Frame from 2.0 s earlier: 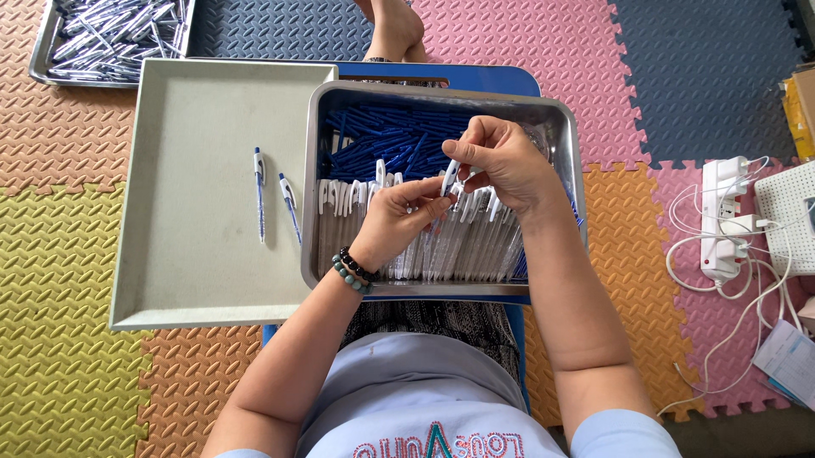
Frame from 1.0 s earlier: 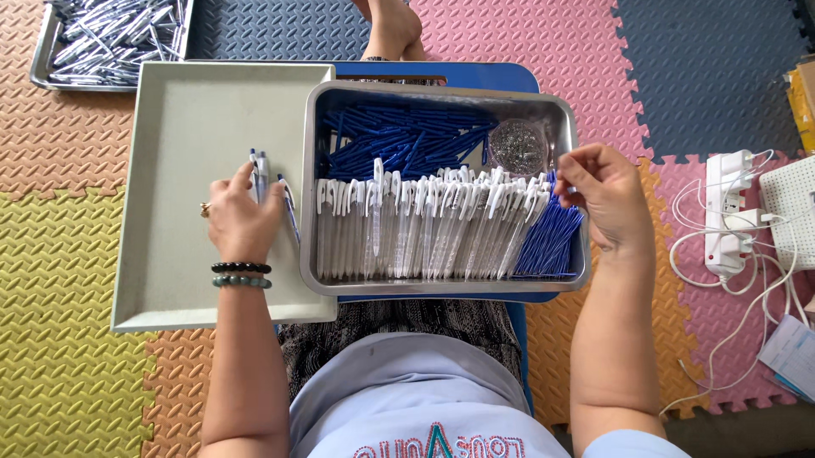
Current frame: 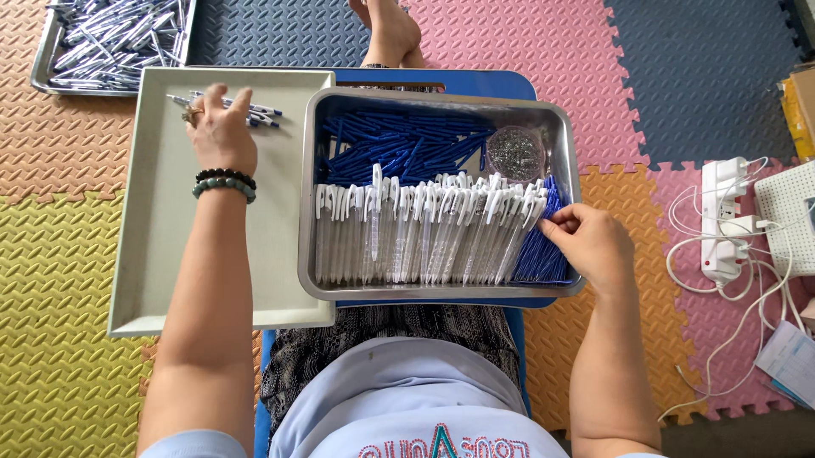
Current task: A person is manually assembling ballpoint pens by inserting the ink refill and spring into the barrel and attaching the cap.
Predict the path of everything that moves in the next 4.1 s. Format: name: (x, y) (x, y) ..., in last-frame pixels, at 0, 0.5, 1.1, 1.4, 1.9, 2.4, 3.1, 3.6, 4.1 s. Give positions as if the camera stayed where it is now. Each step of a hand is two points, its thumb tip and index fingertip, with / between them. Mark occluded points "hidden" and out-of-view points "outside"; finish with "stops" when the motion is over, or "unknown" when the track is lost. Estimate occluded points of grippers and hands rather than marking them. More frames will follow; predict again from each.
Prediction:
clear pen barrel with white clip: (376, 211) (376, 202) (376, 190) (379, 185) (422, 183) (429, 191) (442, 199) stops
small metal spring: hidden hidden hidden hidden hidden (514, 140) (463, 160) hidden hidden
left hand: (232, 125)/(248, 94) (393, 207)/(385, 174) (386, 190)/(369, 177) (385, 183)/(376, 178) (427, 177)/(427, 153) (438, 186)/(436, 164) (448, 201)/(449, 175) stops
right hand: (541, 224)/(553, 223) (545, 214)/(550, 217) (547, 193)/(555, 183) (550, 189)/(553, 181) (493, 155)/(497, 149) (516, 133)/(520, 129) (464, 154)/(477, 148) (539, 172)/(546, 171) (552, 213)/(557, 214)

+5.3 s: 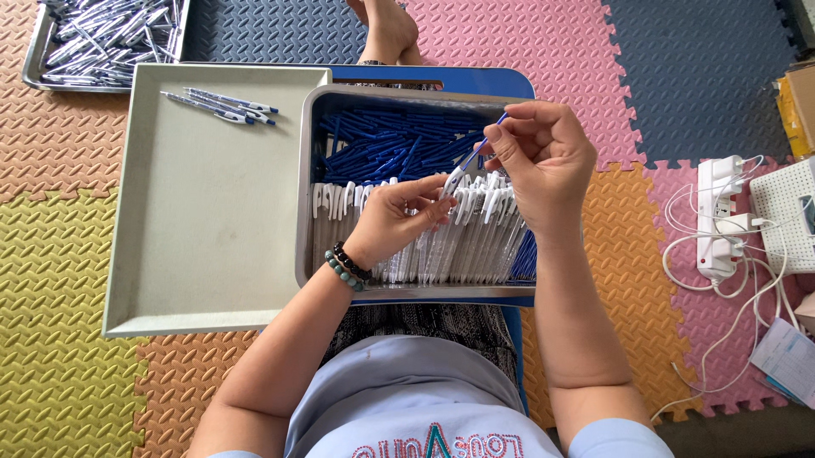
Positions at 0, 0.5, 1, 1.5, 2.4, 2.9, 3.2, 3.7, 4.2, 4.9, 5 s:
clear pen barrel with white clip: (441, 204) (422, 186) (410, 175) (419, 185) (427, 190) (429, 189) (426, 189) (426, 188) (427, 190) (407, 175) (360, 145)
thin blue ink refill: (481, 144) (423, 189) hidden hidden hidden hidden hidden hidden hidden hidden hidden
dark blue pen plunger cap: hidden hidden hidden (457, 132) (448, 133) (451, 136) (444, 137) (442, 150) (442, 156) hidden hidden
left hand: (448, 206)/(450, 178) (431, 186)/(427, 155) (415, 172)/(411, 145) (428, 183)/(421, 156) (434, 187)/(432, 157) (437, 190)/(433, 159) (434, 187)/(431, 158) (433, 189)/(431, 160) (433, 189)/(431, 161) (409, 175)/(407, 147) (361, 153)/(360, 126)
right hand: (489, 126)/(511, 112) (460, 123)/(467, 123) (434, 166)/(433, 160) (449, 133)/(458, 119) (448, 126)/(442, 108) (447, 132)/(451, 115) (445, 129)/(442, 123) (437, 141)/(441, 140) (439, 143)/(445, 143) (458, 147)/(456, 125) (476, 150)/(476, 129)

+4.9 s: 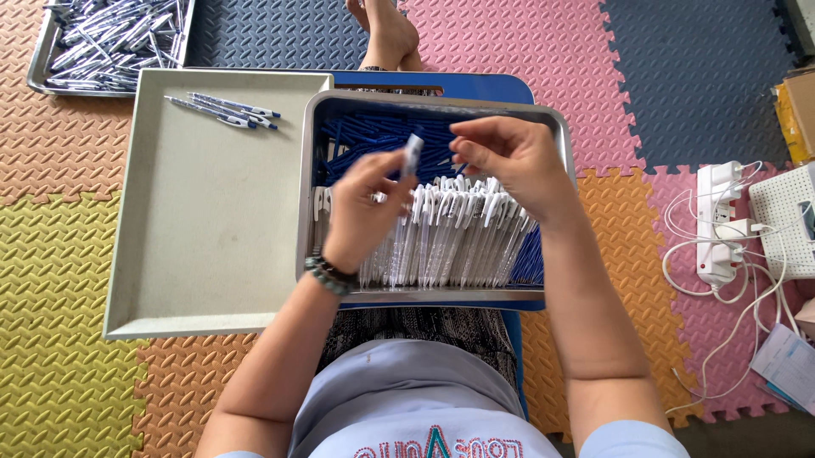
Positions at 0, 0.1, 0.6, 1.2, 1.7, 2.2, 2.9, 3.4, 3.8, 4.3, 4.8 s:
clear pen barrel with white clip: (406, 178) (360, 148) (244, 139) (232, 146) stops
clear pen barrel with white clip: hidden hidden hidden hidden (394, 206) (432, 185) (427, 181) (421, 184) (412, 179) (428, 195) (428, 196)
small metal spring: hidden hidden hidden hidden hidden (515, 144) (465, 169) (459, 175) (459, 161) (460, 141) (454, 153)
left hand: (409, 178)/(407, 150) (361, 156)/(360, 130) (238, 140)/(252, 123) (419, 229)/(395, 220) (404, 225)/(398, 210) (437, 182)/(433, 161) (458, 175)/(448, 159) (449, 173)/(448, 166) (437, 169)/(438, 161) (431, 173)/(439, 164) (428, 172)/(443, 165)
right hand: (457, 151)/(456, 129) (475, 153)/(475, 133) (535, 160)/(537, 152) (527, 168)/(526, 158) (517, 156)/(519, 148) (522, 135)/(527, 132) (477, 164)/(485, 156) (464, 166)/(471, 162) (470, 161)/(474, 141) (473, 131)/(482, 131) (458, 153)/(463, 150)

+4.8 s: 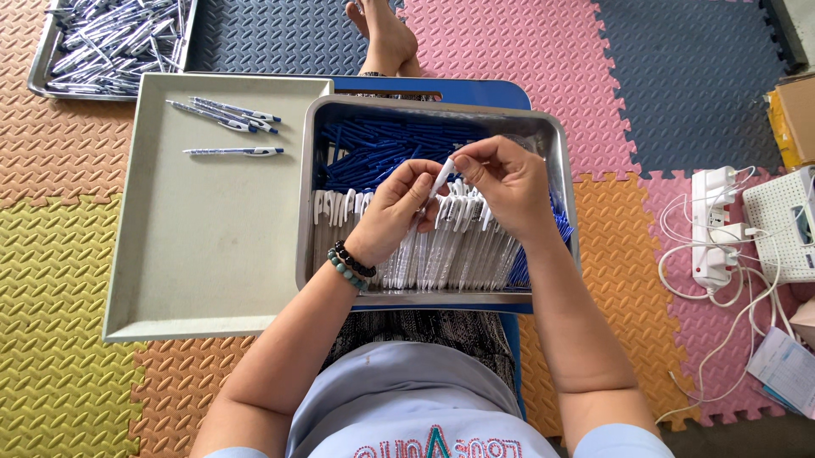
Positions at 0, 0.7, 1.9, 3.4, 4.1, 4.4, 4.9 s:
clear pen barrel with white clip: (427, 200) (430, 198) (446, 218) (425, 196) (425, 195) (424, 197) (433, 214)
thin blue ink refill: hidden hidden (528, 155) (426, 188) (426, 188) (426, 190) (433, 218)
dark blue pen plunger cap: hidden hidden hidden hidden (557, 165) (561, 161) (471, 163)
left hand: (426, 176)/(441, 169) (431, 183)/(445, 166) (452, 210)/(462, 196) (425, 178)/(434, 164) (426, 176)/(431, 163) (425, 179)/(428, 151) (436, 196)/(441, 160)
right hand: (456, 157)/(461, 154) (535, 223)/(545, 224) (588, 124)/(591, 126) (470, 126)/(474, 117) (565, 140)/(565, 139) (567, 133)/(571, 131) (477, 144)/(482, 135)

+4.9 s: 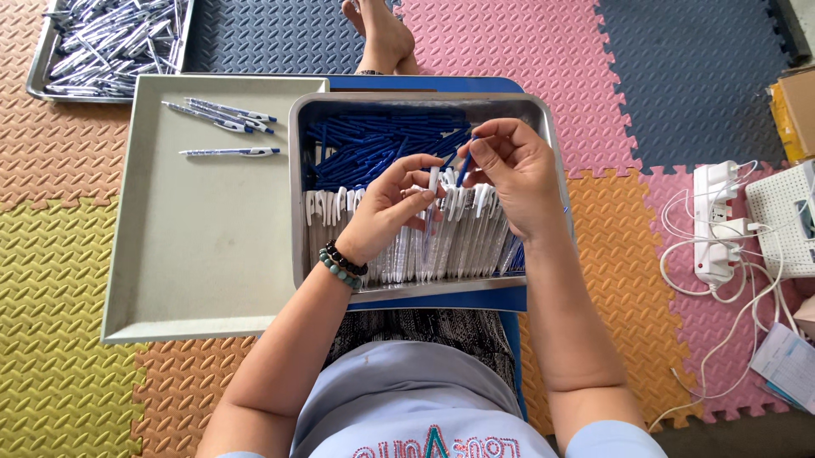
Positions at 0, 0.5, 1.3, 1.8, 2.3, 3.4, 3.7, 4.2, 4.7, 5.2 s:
clear pen barrel with white clip: (429, 212) (427, 210) (423, 197) (430, 209) (432, 210) (431, 204) (431, 204) (413, 191) (246, 151) (233, 172)
dark blue pen plunger cap: (466, 160) (460, 152) (455, 155) (458, 146) (452, 157) (446, 164) (445, 168) hidden hidden hidden
left hand: (432, 194)/(436, 158) (435, 195)/(440, 164) (427, 181)/(429, 152) (434, 195)/(440, 165) (436, 197)/(443, 167) (433, 195)/(441, 167) (435, 195)/(442, 167) (420, 180)/(421, 151) (248, 158)/(257, 142) (392, 197)/(388, 195)
right hand: (472, 141)/(477, 132) (471, 131)/(480, 123) (457, 147)/(461, 130) (455, 136)/(469, 122) (455, 139)/(460, 132) (445, 153)/(450, 162) (443, 159)/(454, 166) (463, 149)/(460, 145) (526, 150)/(531, 148) (534, 164)/(535, 161)

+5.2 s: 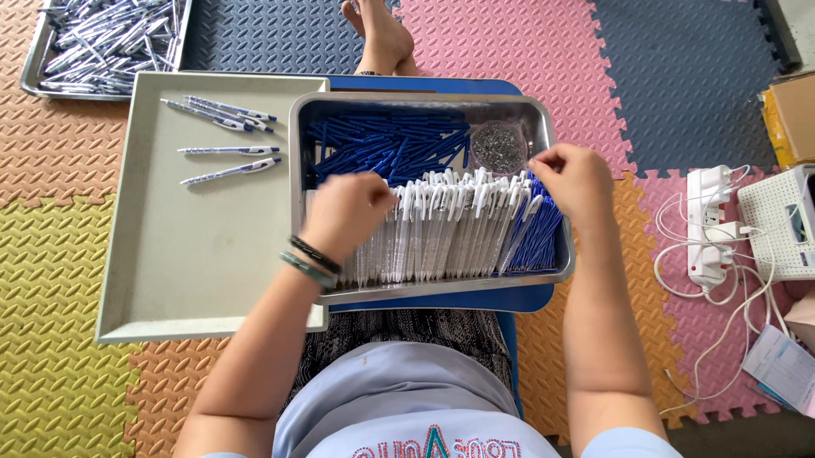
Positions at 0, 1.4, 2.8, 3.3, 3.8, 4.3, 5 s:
clear pen barrel with white clip: hidden (430, 198) (428, 195) (432, 200) (436, 209) stops
thin blue ink refill: hidden hidden hidden hidden (570, 174) (505, 141) (451, 187)
left hand: (392, 199)/(388, 196) (432, 191)/(436, 159) (434, 199)/(434, 158) (438, 204)/(438, 165) (443, 213)/(450, 183) (446, 222)/(454, 191) (445, 219)/(454, 187)
right hand: (532, 167)/(533, 164) (483, 132)/(485, 129) (562, 201)/(564, 205) (540, 216)/(546, 216) (569, 167)/(579, 165) (525, 122)/(550, 109) (467, 150)/(474, 137)

